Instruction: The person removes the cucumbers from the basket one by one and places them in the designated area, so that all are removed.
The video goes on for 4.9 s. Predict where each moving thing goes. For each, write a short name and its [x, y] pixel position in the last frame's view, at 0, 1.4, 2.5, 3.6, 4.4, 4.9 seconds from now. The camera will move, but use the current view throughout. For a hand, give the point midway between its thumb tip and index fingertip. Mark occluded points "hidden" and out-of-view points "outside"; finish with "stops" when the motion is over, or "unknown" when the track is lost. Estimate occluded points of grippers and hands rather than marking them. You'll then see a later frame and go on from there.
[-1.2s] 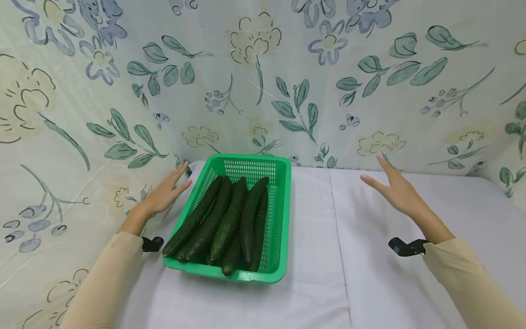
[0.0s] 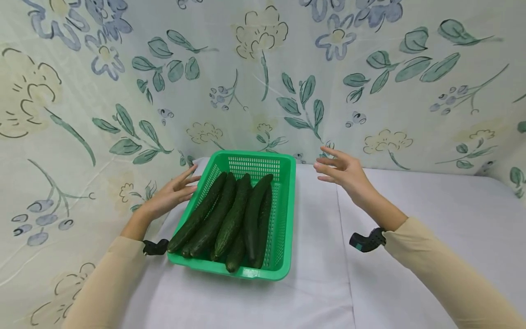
curved dark green cucumber: [251, 218] [251, 218] [251, 220] [251, 220] [261, 210] [285, 205]
right hand: [323, 156] [268, 171] [257, 186] [256, 185] [264, 172] [287, 167]

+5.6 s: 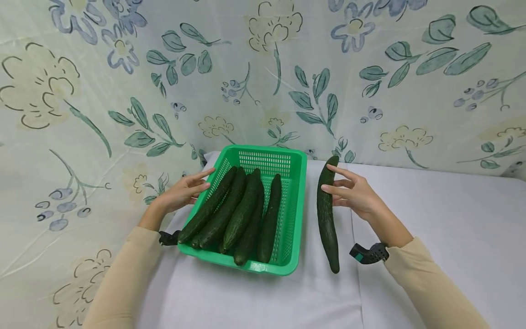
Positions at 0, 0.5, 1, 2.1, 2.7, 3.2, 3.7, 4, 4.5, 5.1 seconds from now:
curved dark green cucumber: [325, 213] [326, 220] [321, 223] [323, 226] stops
right hand: [331, 176] [332, 187] [328, 192] [324, 197] [329, 195] [335, 179] [318, 159] [300, 155] [273, 162] [256, 176]

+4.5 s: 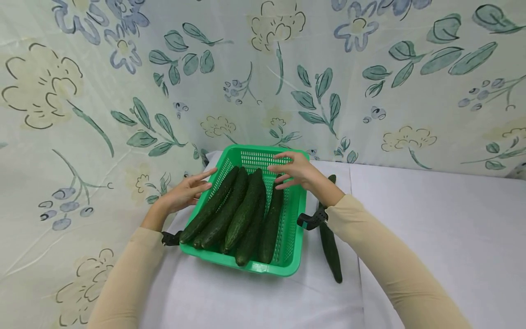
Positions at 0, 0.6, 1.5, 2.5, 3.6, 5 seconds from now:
bumpy green cucumber: [244, 211] [244, 211] [244, 213] [246, 208] [279, 195] [349, 211]
right hand: [275, 162] [258, 177] [252, 184] [257, 177] [287, 162] [351, 183]

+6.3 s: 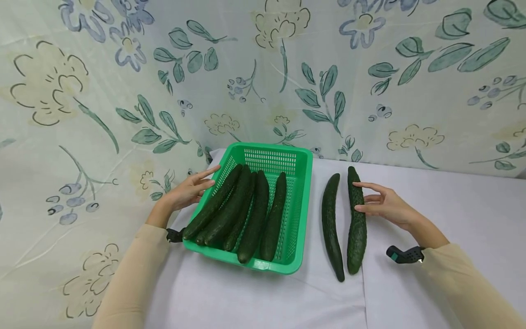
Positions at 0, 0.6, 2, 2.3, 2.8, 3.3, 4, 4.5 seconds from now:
right hand: [360, 196] [360, 199] [370, 188] [364, 176] [338, 160] [309, 156] [282, 166] [275, 175]

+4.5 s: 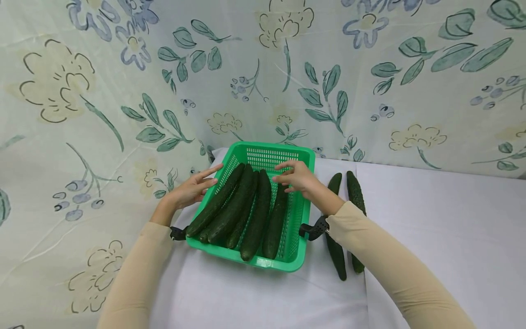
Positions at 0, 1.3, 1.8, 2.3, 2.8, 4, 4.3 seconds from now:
straight dark green cucumber: [277, 215] [276, 216] [275, 215] [274, 215] [274, 214] [273, 202] [277, 200]
right hand: [278, 174] [279, 188] [278, 192] [276, 191] [275, 187] [278, 171] [284, 169]

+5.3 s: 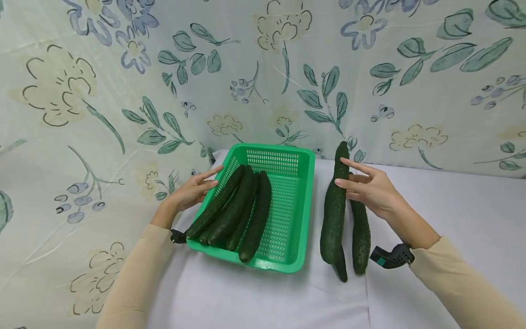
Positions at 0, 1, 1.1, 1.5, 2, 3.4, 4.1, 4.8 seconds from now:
straight dark green cucumber: [335, 204] [384, 223] [385, 224] [386, 227] [385, 228] [381, 230] stops
right hand: [344, 169] [388, 190] [390, 191] [389, 196] [386, 201] [387, 206] [390, 187] [348, 162]

